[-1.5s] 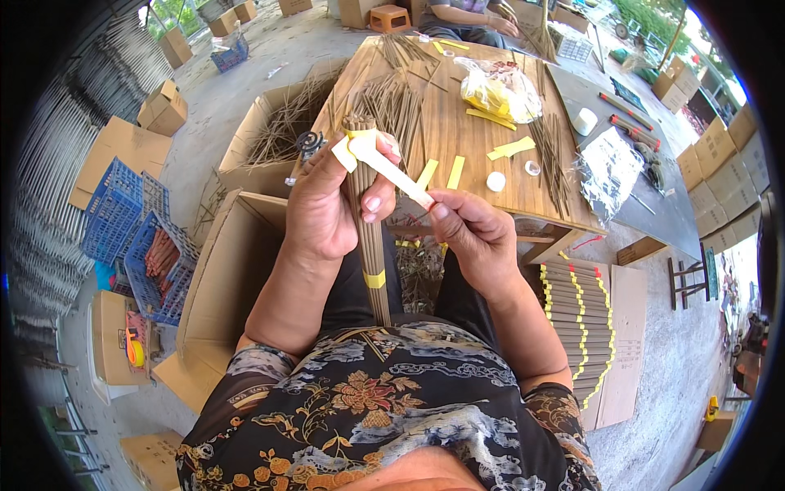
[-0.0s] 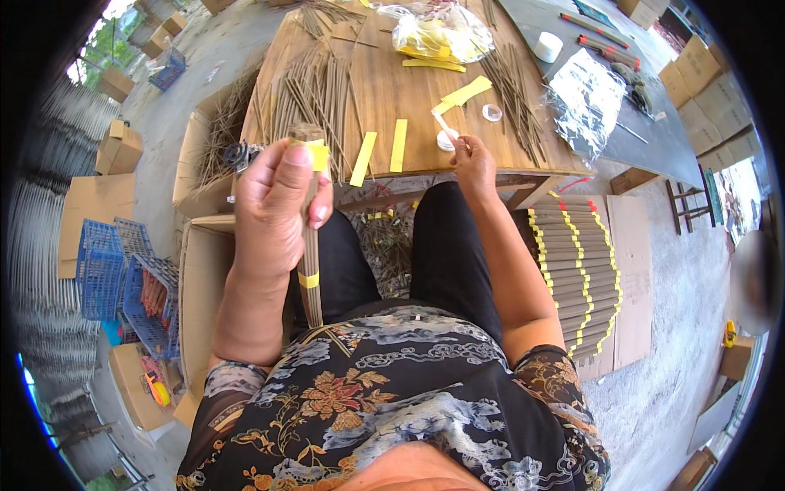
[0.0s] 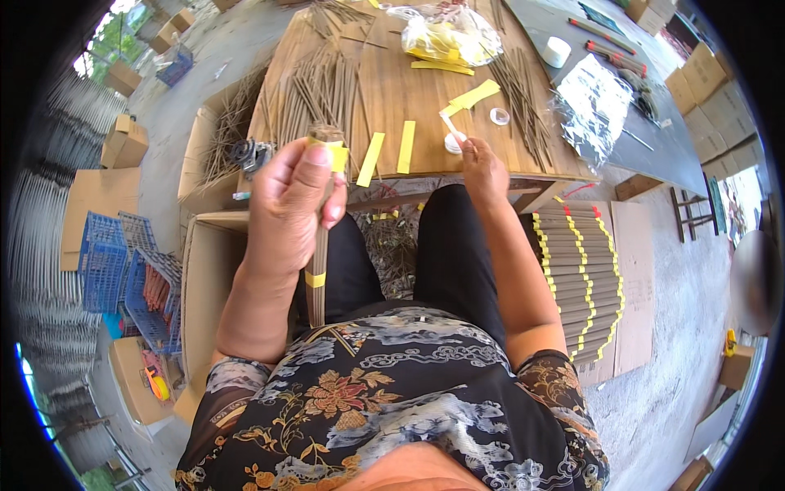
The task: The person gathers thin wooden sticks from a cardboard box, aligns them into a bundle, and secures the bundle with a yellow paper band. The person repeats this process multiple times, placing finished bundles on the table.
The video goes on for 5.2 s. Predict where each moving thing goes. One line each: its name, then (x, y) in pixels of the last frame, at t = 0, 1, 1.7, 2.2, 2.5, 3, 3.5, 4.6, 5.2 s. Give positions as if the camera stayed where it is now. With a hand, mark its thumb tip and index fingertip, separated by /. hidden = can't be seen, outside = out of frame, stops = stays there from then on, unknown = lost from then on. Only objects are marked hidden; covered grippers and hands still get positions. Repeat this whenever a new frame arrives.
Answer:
stick bundle with yellow bands: (318, 249) (312, 325) (286, 290) (310, 225) (302, 230) (295, 157) (275, 124) (577, 339) hidden
left hand: (313, 146)/(340, 159) (296, 235)/(348, 246) (195, 135)/(257, 131) (240, 105)/(254, 114) (173, 99)/(186, 103) (295, 152)/(334, 163) (269, 126)/(304, 127) (503, 193)/(498, 185) (458, 188)/(455, 183)
right hand: (465, 143)/(470, 144) (345, 274)/(318, 219) (310, 306)/(273, 239) (304, 245)/(322, 229) (326, 284)/(336, 266) (339, 242)/(324, 257) (391, 287)/(372, 237) (564, 331)/(562, 335) (558, 334)/(557, 343)

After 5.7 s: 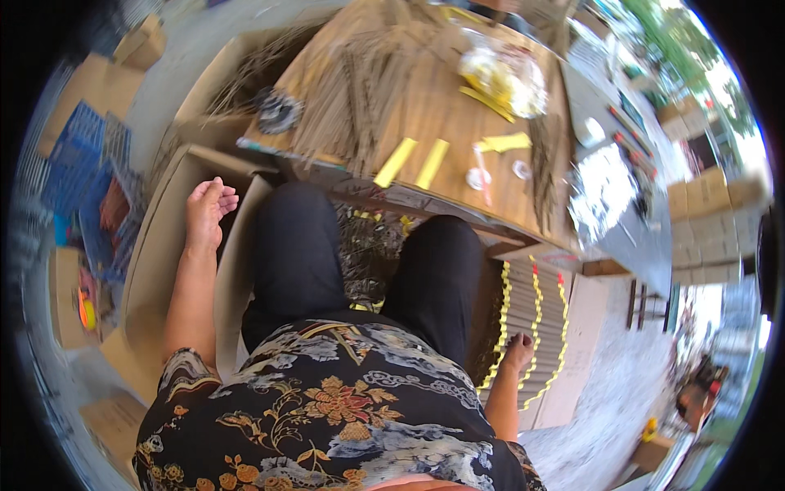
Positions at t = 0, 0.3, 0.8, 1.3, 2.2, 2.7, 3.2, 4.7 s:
yellow paper strip: (395, 162) (395, 162) (395, 162) hidden hidden hidden hidden (457, 151)
yellow paper strip: (432, 163) (432, 163) hidden hidden hidden hidden hidden (469, 157)
left hand: (218, 179)/(224, 186) (226, 249)/(228, 255) (250, 277)/(249, 275) (274, 277)/(263, 274) (276, 287)/(276, 290) (281, 286)/(280, 286) (263, 280)/(264, 278) (180, 233)/(177, 218)
right hand: (519, 334)/(517, 334) (512, 260)/(506, 268) (422, 199)/(425, 204) (411, 193)/(416, 201) (410, 212)/(415, 218) (407, 215)/(412, 221) (409, 223)/(413, 229) (416, 171)/(439, 153)

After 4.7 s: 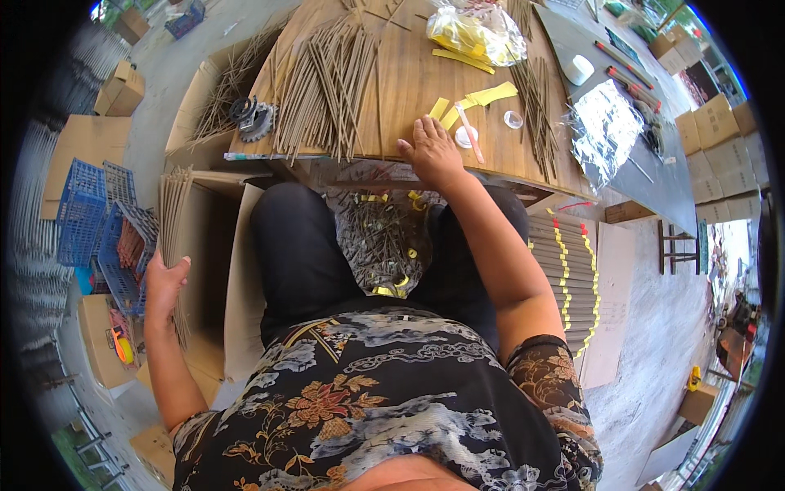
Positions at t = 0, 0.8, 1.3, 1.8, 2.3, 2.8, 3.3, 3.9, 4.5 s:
bunch of loose thin sticks: (172, 252) (128, 147) (352, 101) (330, 97) (422, 64) (449, 47) (481, 46) (422, 46) (373, 51)
yellow paper strip: (435, 113) (466, 104) stops
yellow paper strip: (450, 117) (477, 112) stops
short broken stick piece: hidden hidden hidden hidden (451, 83) (441, 85) (434, 86) hidden hidden
left hand: (186, 258)/(181, 245) (134, 84)/(128, 91) (338, 29)/(341, 42) (312, 40)/(337, 44) (399, 71)/(399, 70) (412, 103)/(421, 94) (414, 91)/(417, 85) (263, 27)/(261, 27) (396, 29)/(374, 28)
right hand: (400, 143)/(420, 119) (413, 111)/(412, 96) (364, 167)/(349, 153) (342, 161)/(344, 149) (412, 114)/(408, 102) (439, 99)/(431, 89) (472, 84)/(461, 76) (418, 106)/(411, 96) (392, 124)/(405, 114)

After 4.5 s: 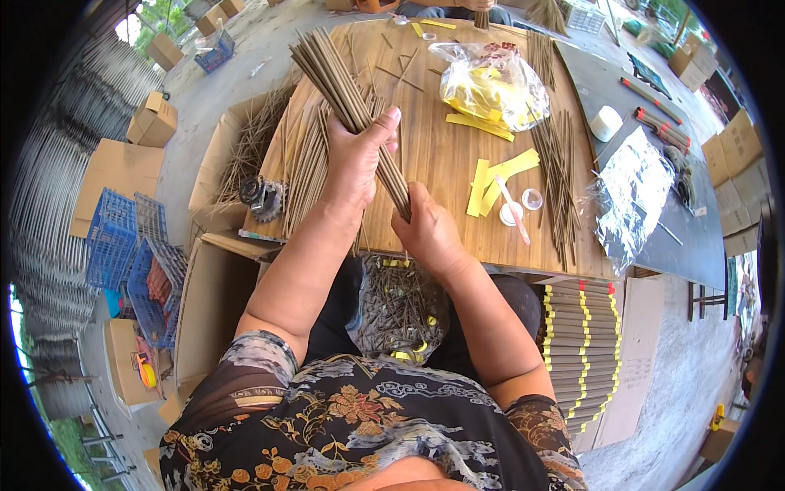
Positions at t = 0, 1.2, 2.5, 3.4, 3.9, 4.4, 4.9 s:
bunch of loose thin sticks: (372, 137) (387, 138) (382, 138) (378, 148) (365, 142) (390, 123) (409, 125)
left hand: (391, 114)/(370, 108) (398, 107)/(406, 72) (403, 112)/(391, 86) (395, 116)/(382, 88) (380, 133)/(374, 101) (404, 123)/(396, 88) (431, 139)/(424, 111)
right hand: (397, 217)/(411, 205) (411, 171)/(403, 155) (413, 188)/(405, 173) (430, 194)/(433, 185) (352, 84)/outside (384, 189)/(408, 138) (400, 180)/(416, 151)

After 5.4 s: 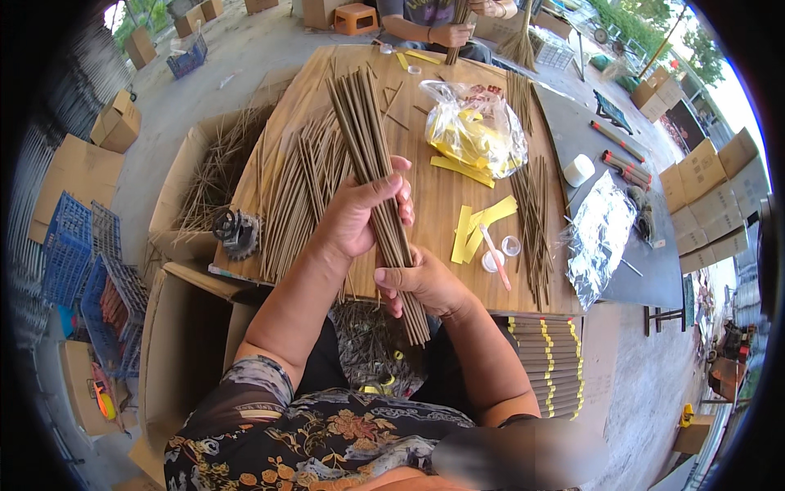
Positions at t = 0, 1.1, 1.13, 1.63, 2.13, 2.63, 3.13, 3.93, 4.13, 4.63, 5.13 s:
bunch of loose thin sticks: (385, 215) (368, 227) (367, 225) (367, 231) (362, 228) (350, 223) (335, 203) (322, 192) (326, 197) (353, 226) (359, 230)
left hand: (400, 177)/(405, 168) (369, 163)/(373, 173) (369, 163)/(372, 174) (349, 153)/(357, 165) (347, 152)/(343, 167) (328, 145)/(321, 156) (292, 135)/(289, 148) (257, 139)/(260, 154) (265, 138)/(267, 154) (342, 153)/(343, 159) (355, 162)/(352, 172)
right hand: (378, 276)/(384, 272) (367, 272)/(373, 273) (367, 271)/(373, 274) (371, 270)/(374, 272) (364, 272)/(367, 270) (385, 237)/(364, 257) (445, 213)/(397, 221) (407, 236)/(408, 232) (406, 248)/(405, 242) (355, 271)/(353, 272) (358, 274)/(370, 270)

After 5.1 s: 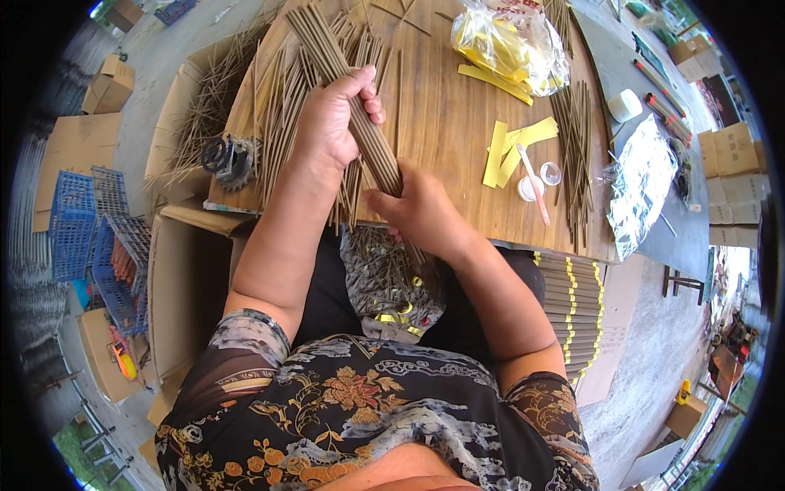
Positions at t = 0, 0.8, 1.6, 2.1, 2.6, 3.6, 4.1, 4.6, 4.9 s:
bunch of loose thin sticks: (372, 145) (356, 159) (350, 160) (353, 158) (350, 159) (350, 150) (357, 152) (356, 160) (346, 158)
single thin stick: hidden hidden hidden hidden hidden hidden (371, 149) (371, 133) (379, 135)
left hand: (364, 64)/(361, 77) (344, 83)/(350, 90) (337, 85)/(338, 93) (347, 88)/(343, 98) (337, 82)/(341, 93) (340, 86)/(344, 108) (339, 86)/(348, 112) (324, 83)/(344, 102) (313, 84)/(332, 103)
right hand: (371, 197)/(385, 192) (354, 216)/(363, 216) (354, 222)/(362, 221) (362, 208)/(374, 202) (354, 219)/(365, 218) (363, 192)/(380, 176) (381, 173)/(396, 177) (381, 162)/(387, 173) (384, 157)/(389, 173)

